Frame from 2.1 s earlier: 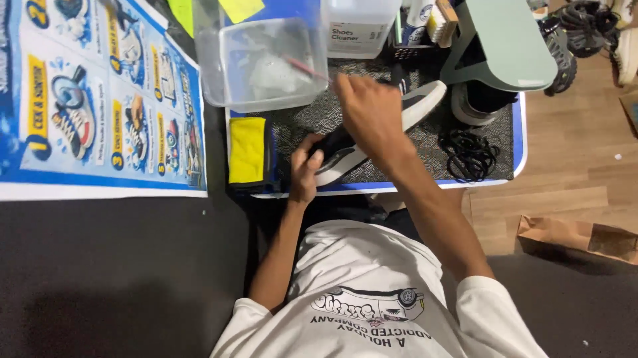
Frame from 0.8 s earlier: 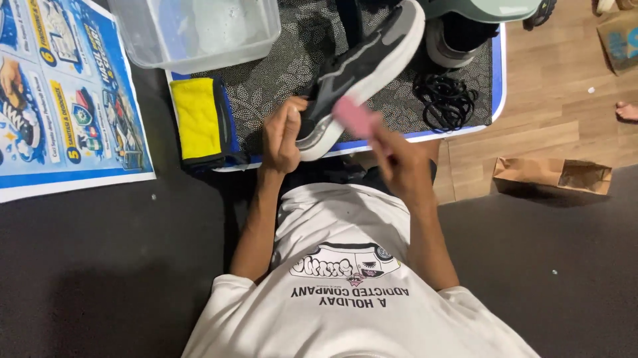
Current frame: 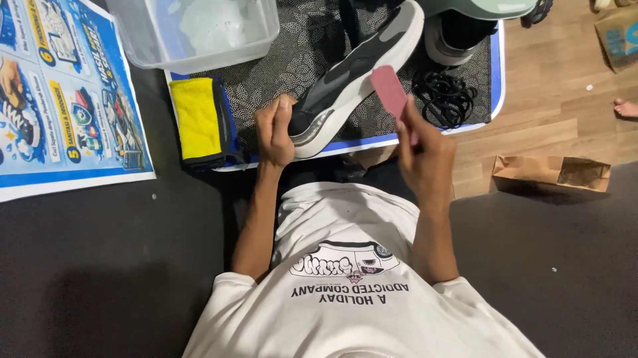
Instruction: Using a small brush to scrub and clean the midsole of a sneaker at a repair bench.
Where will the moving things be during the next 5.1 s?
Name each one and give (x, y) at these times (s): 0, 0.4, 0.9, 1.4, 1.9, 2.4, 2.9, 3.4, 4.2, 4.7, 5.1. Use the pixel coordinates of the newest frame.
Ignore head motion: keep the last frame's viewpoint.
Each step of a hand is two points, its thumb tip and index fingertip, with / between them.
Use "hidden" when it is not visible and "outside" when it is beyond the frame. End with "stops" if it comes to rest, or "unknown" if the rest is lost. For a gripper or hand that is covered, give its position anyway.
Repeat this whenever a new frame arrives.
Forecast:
pink scrub brush: (393, 96) (346, 131) (402, 88) (393, 89) (345, 132) (330, 150) (326, 153) (349, 135) (362, 121) (368, 113) (370, 100)
right hand: (392, 137)/(393, 115) (368, 150)/(366, 128) (385, 126)/(386, 108) (389, 126)/(389, 112) (372, 147)/(368, 131) (359, 160)/(355, 145) (353, 163)/(347, 149) (373, 153)/(370, 136) (388, 136)/(388, 121) (378, 135)/(374, 123) (382, 121)/(379, 113)

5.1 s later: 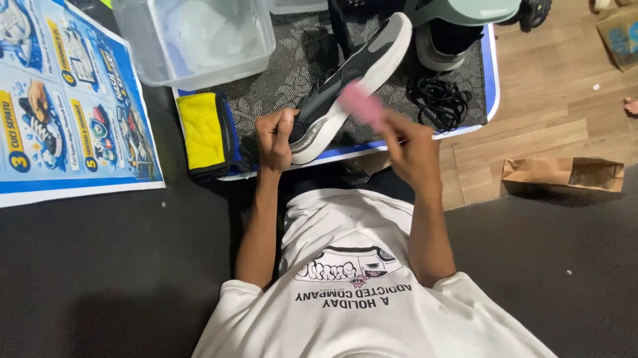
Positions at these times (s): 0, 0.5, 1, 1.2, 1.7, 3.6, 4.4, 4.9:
pink scrub brush: (366, 106) (345, 134) (349, 136) (392, 93) (391, 96) outside (350, 133) (342, 137)
left hand: (287, 114)/(305, 123) (287, 115)/(304, 123) (289, 113)/(304, 126) (289, 113)/(305, 125) (288, 112)/(303, 125) (289, 109)/(291, 135) (290, 112)/(304, 127) (288, 113)/(303, 126)
right hand: (379, 126)/(375, 118) (371, 144)/(368, 137) (369, 148)/(367, 137) (387, 131)/(389, 130) (385, 133)/(386, 123) outside (375, 143)/(375, 136) (363, 155)/(362, 141)

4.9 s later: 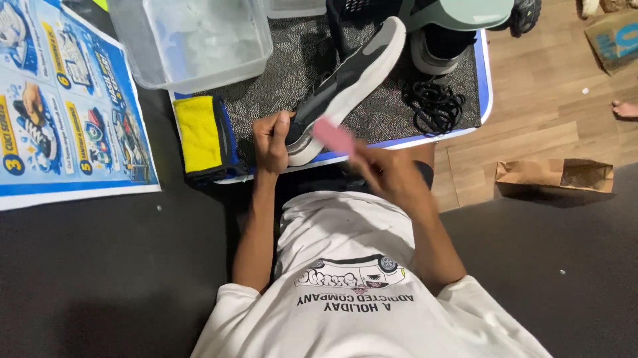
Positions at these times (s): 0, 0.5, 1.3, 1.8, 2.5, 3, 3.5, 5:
pink scrub brush: (338, 139) (379, 106) (398, 88) (403, 84) (366, 123) (353, 124) (359, 121) (373, 109)
right hand: (360, 156)/(358, 143) (378, 142)/(381, 142) (391, 122)/(394, 114) (402, 115)/(399, 109) (390, 122)/(387, 125) (362, 146)/(362, 139) (361, 150)/(360, 142) (390, 122)/(390, 121)

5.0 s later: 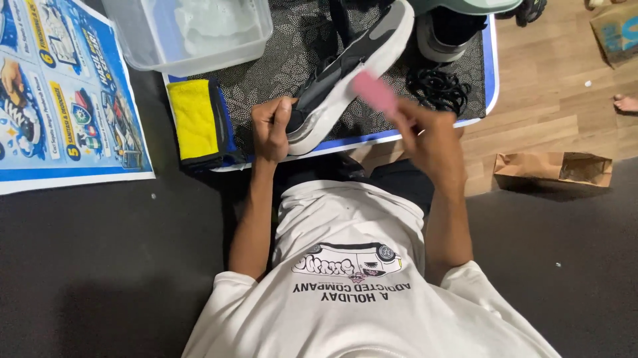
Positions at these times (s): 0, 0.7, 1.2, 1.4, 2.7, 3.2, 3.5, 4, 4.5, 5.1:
pink scrub brush: (379, 96) (372, 98) (377, 95) (354, 118) (380, 99) (418, 66) (409, 72) (352, 123) (354, 117) (413, 67)
right hand: (397, 110)/(396, 109) (368, 132)/(371, 126) (375, 130)/(374, 122) (369, 138)/(369, 130) (382, 132)/(382, 122) (413, 106)/(410, 97) (408, 122)/(404, 110) (366, 140)/(368, 131) (386, 129)/(383, 118) (409, 100)/(409, 99)

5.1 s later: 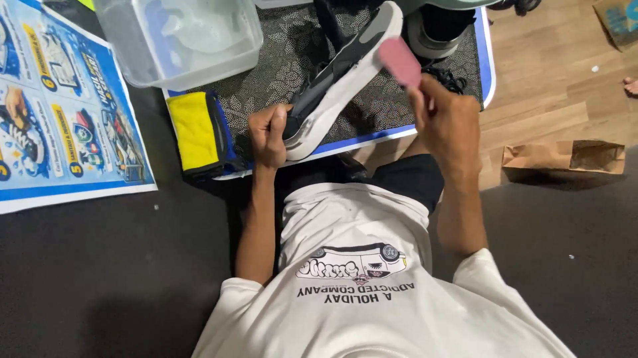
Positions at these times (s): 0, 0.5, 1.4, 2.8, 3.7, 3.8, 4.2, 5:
pink scrub brush: (403, 66) (401, 62) (382, 82) (326, 155) (336, 127) (329, 145) (365, 94) (386, 76)
right hand: (401, 98)/(401, 97) (404, 93)/(402, 89) (393, 105)/(391, 101) (351, 151)/(355, 153) (350, 152)/(346, 141) (355, 149)/(352, 137) (368, 130)/(368, 123) (395, 100)/(397, 103)

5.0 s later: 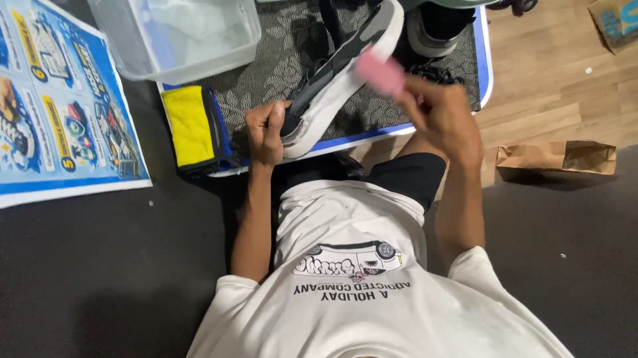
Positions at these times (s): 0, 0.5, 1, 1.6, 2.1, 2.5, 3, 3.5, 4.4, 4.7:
pink scrub brush: (384, 77) (401, 60) (393, 69) (379, 86) (387, 78) (338, 114) (328, 136) (429, 39) (401, 60) (350, 108)
right hand: (392, 100)/(395, 104) (403, 90)/(400, 96) (409, 86)/(402, 91) (390, 108)/(383, 106) (389, 105)/(386, 99) (347, 139)/(344, 123) (343, 157)/(335, 146) (433, 64)/(424, 74) (402, 86)/(396, 84) (357, 135)/(359, 128)

